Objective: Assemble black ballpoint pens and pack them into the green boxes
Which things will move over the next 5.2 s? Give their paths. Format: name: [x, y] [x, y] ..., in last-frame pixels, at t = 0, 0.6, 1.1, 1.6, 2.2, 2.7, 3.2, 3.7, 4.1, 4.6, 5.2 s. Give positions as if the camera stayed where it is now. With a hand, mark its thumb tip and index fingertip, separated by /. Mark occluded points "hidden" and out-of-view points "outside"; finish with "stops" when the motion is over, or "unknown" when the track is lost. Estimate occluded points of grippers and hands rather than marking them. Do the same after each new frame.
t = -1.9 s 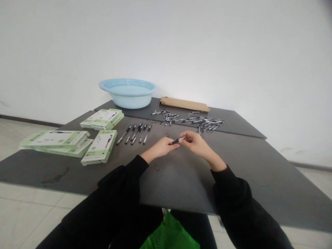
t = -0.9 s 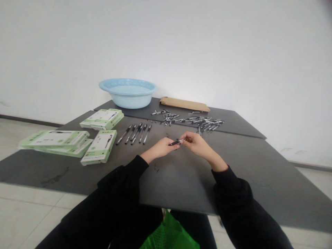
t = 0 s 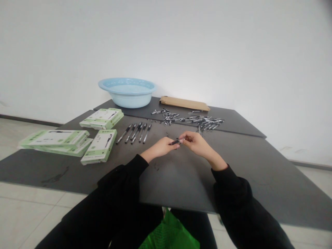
black ballpoint pen: [174, 142] [174, 141] [173, 141] [168, 133] [171, 133] [176, 139] [176, 140] [176, 141] [177, 139] [139, 127] hidden
left hand: [181, 146]/[171, 149] [181, 145]/[170, 148] [177, 144]/[171, 149] [177, 134]/[178, 136] [172, 132]/[172, 141] [177, 138]/[172, 146] [176, 139]/[173, 146] [177, 140]/[172, 148] [176, 138]/[175, 146] [140, 128]/[138, 129] [145, 129]/[135, 123]
right hand: [181, 141]/[179, 141] [179, 140]/[179, 140] [178, 139]/[179, 141] [176, 139]/[176, 139] [190, 130]/[189, 129] [187, 133]/[184, 132] [189, 131]/[187, 130] [182, 138]/[180, 138] [180, 137]/[178, 134] [176, 149]/[170, 150] [176, 151]/[171, 153]

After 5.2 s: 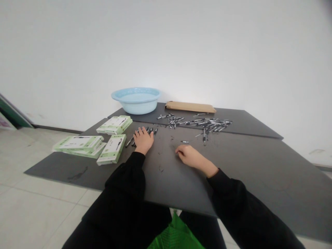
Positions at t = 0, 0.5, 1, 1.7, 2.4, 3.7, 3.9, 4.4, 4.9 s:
green and white pen box: [112, 149] [112, 149] [115, 145] [128, 137] [180, 176] [182, 185] [178, 176] [177, 178] [175, 178]
left hand: [151, 133]/[142, 128] [151, 132]/[141, 128] [125, 145]/[108, 141] [135, 142]/[114, 128] [189, 181]/[175, 155] [197, 190]/[175, 164] [192, 181]/[173, 161] [192, 183]/[172, 158] [188, 185]/[174, 159]
right hand: [180, 153]/[175, 155] [180, 154]/[176, 156] [179, 155]/[176, 158] [182, 152]/[177, 154] [186, 174]/[175, 155] unknown

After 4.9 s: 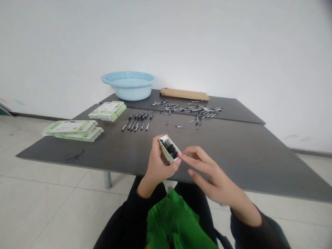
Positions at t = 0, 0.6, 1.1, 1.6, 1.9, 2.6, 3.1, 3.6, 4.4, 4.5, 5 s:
green and white pen box: [169, 150] [175, 155] [175, 155] [175, 160] [177, 162] [174, 160] [177, 166] stops
left hand: [180, 159]/[168, 138] [184, 166]/[174, 140] [184, 166]/[169, 139] [185, 175]/[171, 143] [187, 176]/[173, 144] [186, 176]/[170, 146] [190, 182]/[172, 147] [188, 180]/[171, 147] stops
right hand: [192, 170]/[177, 156] [175, 139]/[171, 138] [170, 135]/[171, 143] [188, 160]/[177, 151] [193, 163]/[180, 155] [188, 173]/[178, 157] [188, 179]/[176, 163] [186, 176]/[176, 164] [190, 175]/[179, 164] [189, 175]/[179, 165] [192, 177]/[181, 169]

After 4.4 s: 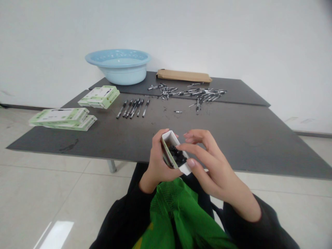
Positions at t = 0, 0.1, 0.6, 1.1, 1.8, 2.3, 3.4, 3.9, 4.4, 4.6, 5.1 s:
green and white pen box: [175, 152] [174, 152] [175, 153] [174, 152] [175, 152] [171, 149] [122, 133] [146, 133] [166, 138] [166, 137] [164, 140]
black ballpoint pen: [146, 108] [146, 108] [146, 108] [146, 108] [146, 108] [146, 108] [143, 112] [164, 120] [195, 107] [210, 92] [159, 124]
black ballpoint pen: hidden hidden hidden hidden hidden [138, 108] [138, 111] [161, 119] [182, 131] [182, 131] hidden
left hand: [189, 166]/[169, 133] [188, 165]/[169, 132] [188, 165]/[169, 133] [189, 166]/[169, 132] [189, 166]/[169, 132] [184, 161]/[163, 130] [134, 138]/[114, 118] [155, 142]/[141, 117] [173, 149]/[162, 122] [174, 148]/[163, 123] [173, 150]/[159, 122]
right hand: [189, 162]/[177, 151] [188, 163]/[177, 152] [191, 165]/[179, 156] [188, 169]/[176, 159] [196, 169]/[181, 160] [203, 168]/[189, 160] [135, 103]/[137, 98] [166, 124]/[167, 123] [188, 111]/[187, 118] [211, 84]/[198, 96] [159, 122]/[157, 122]

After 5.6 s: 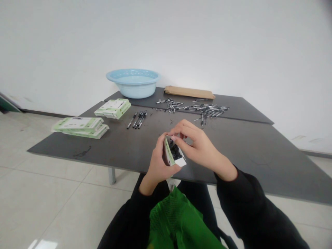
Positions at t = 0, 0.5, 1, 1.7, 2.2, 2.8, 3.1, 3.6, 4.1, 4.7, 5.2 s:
green and white pen box: [174, 152] [175, 152] [174, 154] [174, 151] [174, 150] [174, 151] [174, 151] [173, 151] [107, 144] [125, 139] [156, 142]
black ballpoint pen: hidden hidden hidden hidden [198, 120] [182, 120] [172, 138] hidden hidden hidden hidden
bunch of black ballpoint pens: [139, 120] [139, 120] [139, 120] [139, 120] [139, 120] [139, 120] [139, 120] [139, 120] [135, 121] [155, 125] [181, 138]
left hand: [182, 161]/[170, 134] [182, 162]/[171, 135] [183, 163]/[175, 137] [181, 162]/[171, 134] [180, 161]/[171, 134] [182, 161]/[170, 133] [181, 161]/[169, 132] [179, 161]/[167, 134] [118, 142]/[98, 128] [134, 142]/[119, 125] [164, 148]/[151, 126]
right hand: [175, 138]/[169, 140] [176, 141]/[173, 142] [180, 140]/[173, 149] [189, 144]/[190, 143] [201, 126]/[198, 121] [175, 128]/[173, 122] [174, 137]/[167, 122] [178, 137]/[170, 135] [134, 121]/[134, 111] [148, 134]/[146, 127] [178, 154]/[169, 143]

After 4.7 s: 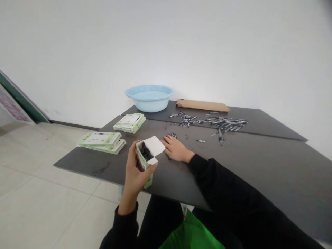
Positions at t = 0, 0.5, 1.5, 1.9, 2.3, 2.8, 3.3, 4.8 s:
green and white pen box: [147, 158] [179, 162] [183, 162] [183, 163] [182, 163] [182, 163] [184, 161] [186, 162]
black ballpoint pen: hidden hidden [225, 134] [195, 132] [180, 144] [178, 153] hidden hidden
bunch of black ballpoint pens: [172, 140] [204, 156] [233, 186] stops
left hand: [156, 160]/[141, 142] [187, 169]/[174, 144] [193, 169]/[177, 147] [193, 170]/[177, 146] [193, 171]/[175, 146] [192, 171]/[175, 145] [193, 170]/[177, 145] [194, 174]/[180, 151]
right hand: [165, 149]/[161, 141] [199, 174]/[188, 160] [220, 137]/[220, 139] [191, 138]/[188, 137] [184, 149]/[178, 141] [183, 151]/[175, 156] [199, 147]/[190, 144] [185, 144]/[183, 145]

